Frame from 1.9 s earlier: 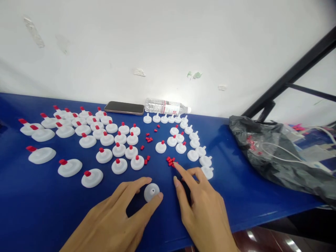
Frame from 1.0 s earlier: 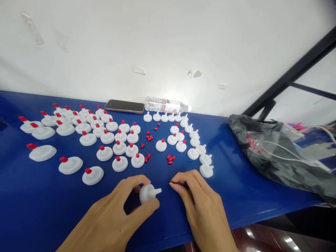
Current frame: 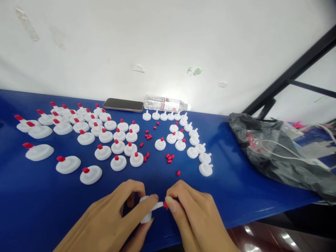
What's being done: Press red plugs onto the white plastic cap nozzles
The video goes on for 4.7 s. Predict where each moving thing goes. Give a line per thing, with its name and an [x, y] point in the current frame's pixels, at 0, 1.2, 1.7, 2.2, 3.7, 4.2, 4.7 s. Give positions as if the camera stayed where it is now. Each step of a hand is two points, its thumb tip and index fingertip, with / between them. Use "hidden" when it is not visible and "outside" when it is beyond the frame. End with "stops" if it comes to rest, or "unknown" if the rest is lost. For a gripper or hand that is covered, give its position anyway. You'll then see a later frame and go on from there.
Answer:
white plastic nozzle cap: [147, 209] [146, 224] [143, 221] [142, 225] [122, 179] stops
white plastic nozzle cap: [205, 169] [205, 169] [205, 169] [205, 169] hidden hidden [143, 205]
small red plug: [165, 204] [157, 222] [151, 220] [151, 222] [120, 176] stops
small red plug: [178, 173] [178, 173] [178, 173] [178, 173] [178, 172] [179, 175] [160, 204]
right hand: [170, 199]/[166, 208] [151, 221]/[163, 233] [150, 219]/[155, 232] [153, 219]/[152, 236] [185, 182]/[181, 172] [184, 179]/[179, 175] [160, 204]/[154, 200]

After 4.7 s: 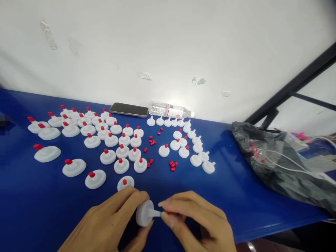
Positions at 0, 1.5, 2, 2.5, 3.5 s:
white plastic nozzle cap: [125, 184] [125, 184] [121, 180] [119, 181] [119, 181]
white plastic nozzle cap: [146, 213] hidden [143, 202] [139, 196] [132, 186]
white plastic nozzle cap: [208, 167] [208, 167] [208, 167] [206, 170] [152, 214]
small red plug: [125, 182] [125, 182] [120, 178] [117, 177] [117, 177]
small red plug: [165, 213] hidden [144, 200] [140, 195] [131, 184]

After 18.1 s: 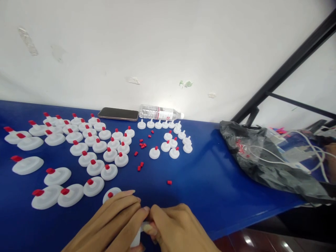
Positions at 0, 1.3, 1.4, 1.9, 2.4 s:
white plastic nozzle cap: [136, 235] [133, 235] [132, 235] [134, 235] [134, 220]
small red plug: hidden [150, 227] [150, 225] [147, 219] [144, 212]
right hand: [143, 221]/[154, 236] [149, 229]/[152, 239] [148, 227]/[151, 239] [146, 226]/[150, 239] unknown

